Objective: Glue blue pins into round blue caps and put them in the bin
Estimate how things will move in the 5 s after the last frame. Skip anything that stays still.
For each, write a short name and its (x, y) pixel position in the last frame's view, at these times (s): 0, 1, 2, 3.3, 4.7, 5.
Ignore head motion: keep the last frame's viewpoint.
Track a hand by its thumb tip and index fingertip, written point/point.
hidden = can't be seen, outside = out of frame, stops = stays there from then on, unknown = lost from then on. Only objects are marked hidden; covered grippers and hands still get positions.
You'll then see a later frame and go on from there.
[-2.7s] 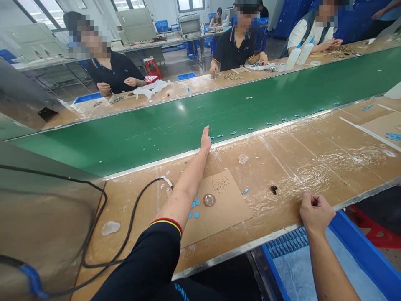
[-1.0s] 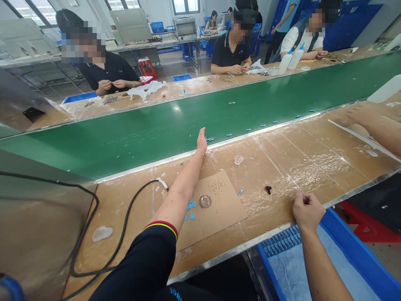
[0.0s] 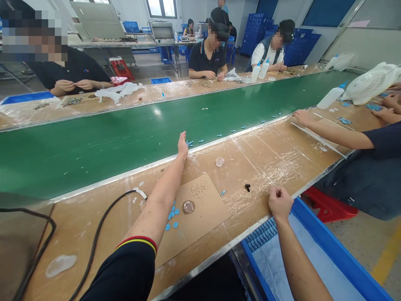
left hand: (183, 131)/(186, 131) (179, 129)/(186, 130) (179, 130)/(186, 130) (179, 130)/(186, 131) (192, 130)/(191, 128) (188, 132)/(188, 132)

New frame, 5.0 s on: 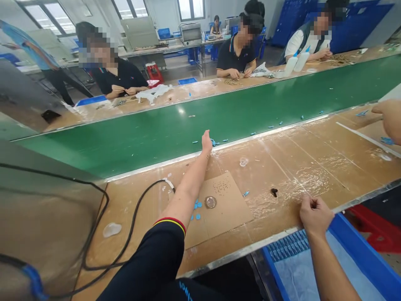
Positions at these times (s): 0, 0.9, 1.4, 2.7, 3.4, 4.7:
left hand: (214, 129)/(213, 129) (199, 131)/(196, 131) (213, 128)/(210, 128) (216, 131)/(214, 130) stops

